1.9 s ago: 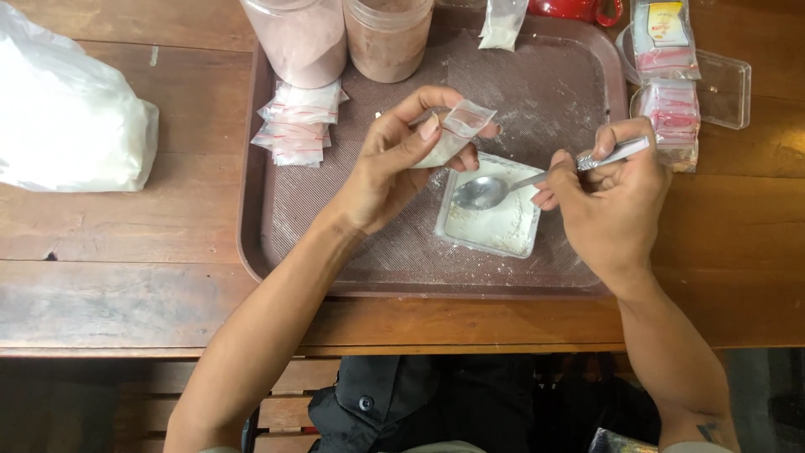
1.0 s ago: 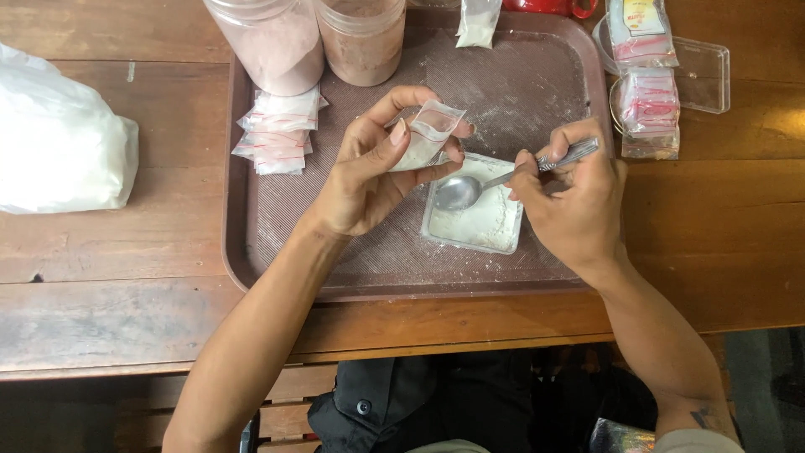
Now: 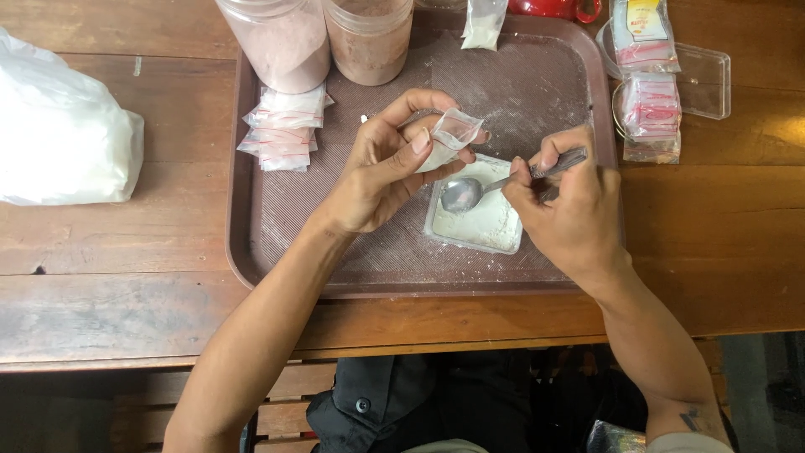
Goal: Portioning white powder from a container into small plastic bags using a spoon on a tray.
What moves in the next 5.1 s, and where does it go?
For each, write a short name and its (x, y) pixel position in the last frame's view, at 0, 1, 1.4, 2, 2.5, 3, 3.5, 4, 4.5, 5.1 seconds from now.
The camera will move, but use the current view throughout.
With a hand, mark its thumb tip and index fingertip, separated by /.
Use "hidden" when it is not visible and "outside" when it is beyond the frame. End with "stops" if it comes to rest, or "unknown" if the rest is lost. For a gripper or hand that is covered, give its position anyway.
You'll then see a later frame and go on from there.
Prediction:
metal spoon: (509, 180) (517, 179) (517, 175) (518, 171) (584, 141) (606, 126) (564, 141) (547, 201) (542, 201) (597, 131)
small zip bag of white powder: (447, 141) (446, 141) (447, 142) (447, 143) (436, 124) (462, 153) (456, 158) (452, 179) (447, 190) (423, 129)
left hand: (429, 147)/(454, 113) (429, 147)/(452, 112) (429, 147)/(454, 113) (429, 149)/(455, 113) (441, 124)/(443, 103) (478, 179)/(467, 109) (485, 182)/(481, 126) (456, 168)/(454, 170) (454, 176)/(456, 185) (420, 118)/(424, 110)
right hand: (520, 165)/(549, 164) (528, 160)/(558, 161) (526, 158)/(559, 156) (528, 152)/(560, 151) (614, 112)/(645, 109) (645, 93)/(681, 93) (595, 134)/(629, 133) (570, 214)/(597, 212) (587, 210)/(638, 228) (635, 102)/(679, 96)

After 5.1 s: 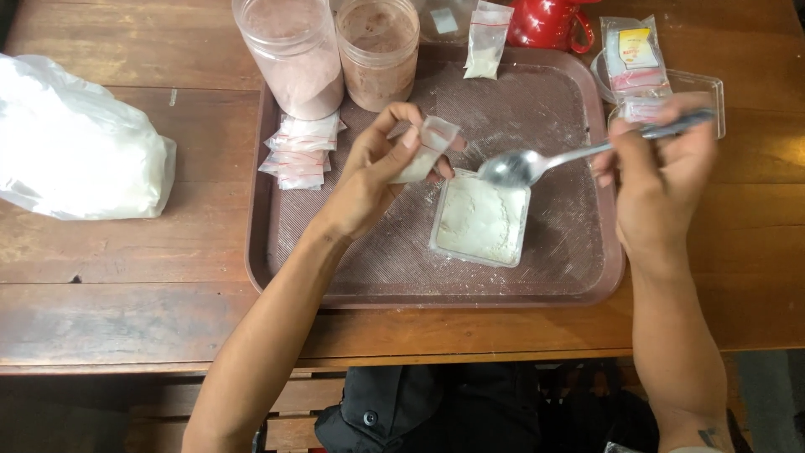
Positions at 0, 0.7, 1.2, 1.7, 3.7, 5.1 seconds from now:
metal spoon: (586, 151) (510, 183) (511, 191) (522, 219) (535, 222) (583, 180)
small zip bag of white powder: (424, 150) (435, 148) (439, 122) (434, 149) (446, 160) (434, 178)
left hand: (421, 141)/(425, 134) (425, 142)/(429, 132) (423, 124)/(429, 111) (419, 151)/(426, 140) (435, 163)/(445, 159) (464, 192)/(441, 151)
right hand: (620, 124)/(658, 119) (526, 161)/(548, 161) (530, 173)/(546, 177) (554, 217)/(534, 214) (544, 204)/(571, 225) (629, 146)/(637, 166)

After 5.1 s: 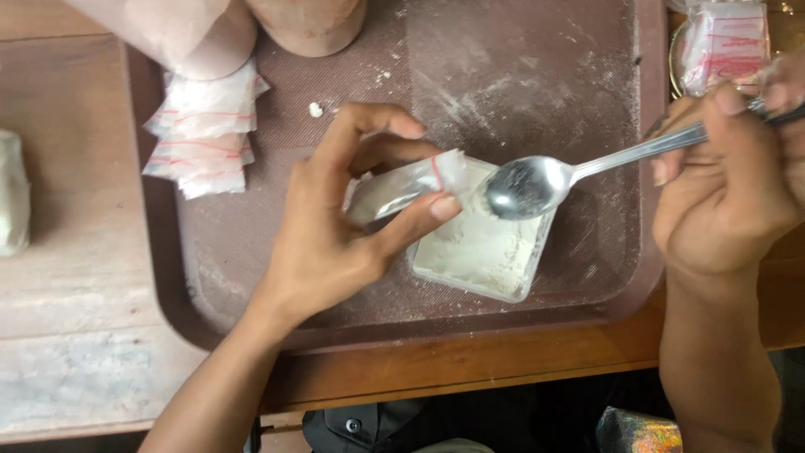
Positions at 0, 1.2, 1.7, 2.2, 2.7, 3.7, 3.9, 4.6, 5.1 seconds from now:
metal spoon: (635, 152) (624, 226) (588, 272) (639, 161) (551, 207) (531, 227) (544, 206) (533, 218) (560, 182)
small zip bag of white powder: (409, 186) (457, 220) (445, 255) (363, 163) (402, 192) (421, 193) (422, 192) (416, 197) (401, 198)
left hand: (457, 207)/(419, 139) (445, 202)/(471, 186) (431, 247)/(462, 219) (351, 159)/(370, 99) (378, 199)/(409, 121) (398, 210)/(428, 127) (398, 210)/(429, 123) (391, 216)/(426, 128) (373, 215)/(414, 121)
right hand: (722, 100)/(731, 134) (733, 280)/(723, 288) (648, 329)/(630, 266) (732, 123)/(771, 137) (595, 173)/(636, 189) (571, 198)/(609, 220) (582, 167)/(613, 181) (572, 181)/(602, 203) (611, 130)/(639, 146)

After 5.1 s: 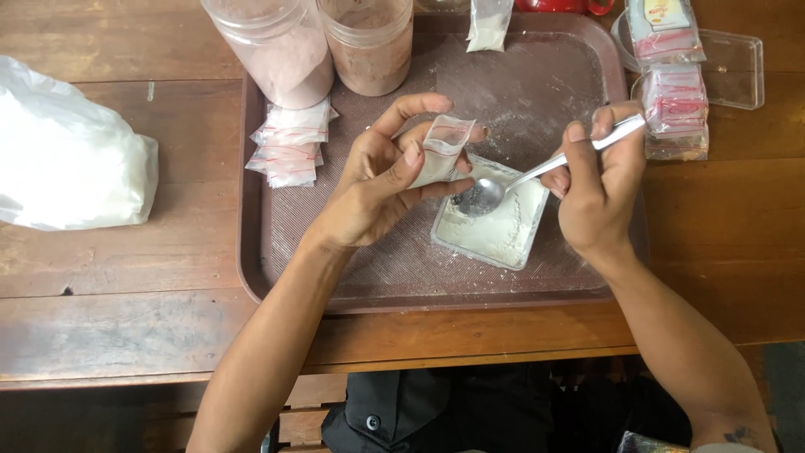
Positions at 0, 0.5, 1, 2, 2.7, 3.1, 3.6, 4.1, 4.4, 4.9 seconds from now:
metal spoon: (546, 166) (610, 142) (580, 145) (554, 222) (553, 171) (535, 178) (523, 194) (532, 198) (530, 189) (525, 196)
small zip bag of white powder: (439, 151) (445, 158) (463, 177) (459, 202) (416, 152) (431, 159) (442, 159) (447, 162) stops
left hand: (424, 154)/(448, 108) (464, 182)/(461, 132) (473, 191)/(479, 147) (456, 201)/(472, 179) (394, 155)/(432, 106) (412, 166)/(445, 113) (420, 170)/(449, 114) (424, 172)/(452, 116) stops
right hand: (577, 128)/(596, 137) (663, 105)/(686, 117) (627, 115)/(647, 123) (617, 235)/(606, 229) (593, 137)/(615, 142) (566, 152)/(591, 151) (555, 169)/(575, 174) (567, 180)/(585, 190) (567, 168)/(590, 172) (558, 174)/(578, 177)

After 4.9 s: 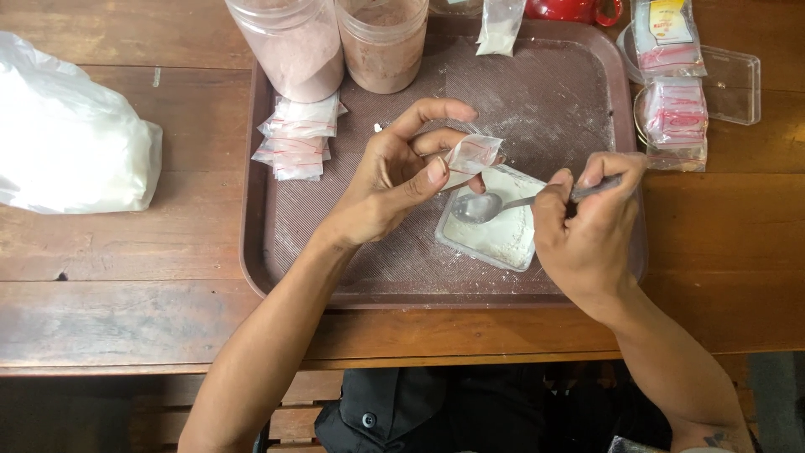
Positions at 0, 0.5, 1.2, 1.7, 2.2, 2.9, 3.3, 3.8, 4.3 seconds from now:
metal spoon: (533, 199) (526, 205) (531, 192) (573, 162) (646, 138) (595, 188) (557, 236) (545, 259) (611, 177)
small zip bag of white powder: (468, 160) (472, 164) (473, 164) (457, 152) (458, 154) (487, 168) (459, 194) (458, 192) (388, 127)
left hand: (447, 171)/(473, 118) (455, 174)/(477, 122) (457, 173)/(478, 119) (446, 156)/(464, 110) (482, 175)/(470, 129) (482, 174)/(493, 151) (460, 177)/(464, 176) (453, 190)/(470, 177) (343, 115)/(397, 64)
right hand: (566, 179)/(587, 183) (549, 191)/(563, 197) (557, 166)/(570, 168) (597, 133)/(625, 125) (695, 123)/(732, 105) (614, 199)/(682, 218) (594, 273)/(612, 260) (580, 314)/(566, 271) (658, 250)/(639, 204)

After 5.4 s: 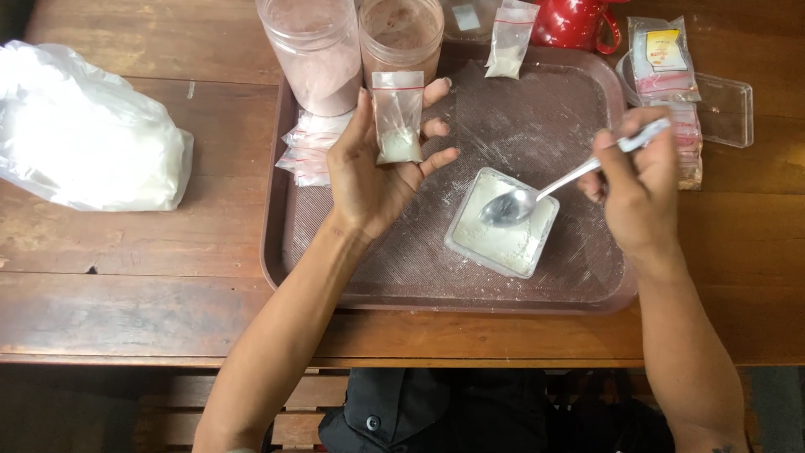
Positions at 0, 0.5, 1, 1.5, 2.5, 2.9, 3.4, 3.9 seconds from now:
metal spoon: (569, 176) (532, 219) stops
small zip bag of white powder: (398, 118) (433, 127) (470, 148) (478, 150) (483, 177) (486, 176) (497, 178) (496, 176)
left hand: (367, 93)/(431, 80) (439, 190)/(437, 69) (477, 198)/(465, 80) (463, 137)/(466, 132) (465, 153)/(469, 151) (472, 160)/(475, 155) (480, 173)/(483, 165) (481, 172)/(485, 170)
right hand: (603, 139)/(625, 136) (588, 121)/(623, 100) (480, 142)/(498, 139) (519, 145)/(560, 92) (453, 194)/(472, 181) (465, 190)/(483, 180) (490, 181)/(488, 185) (502, 171)/(516, 182)

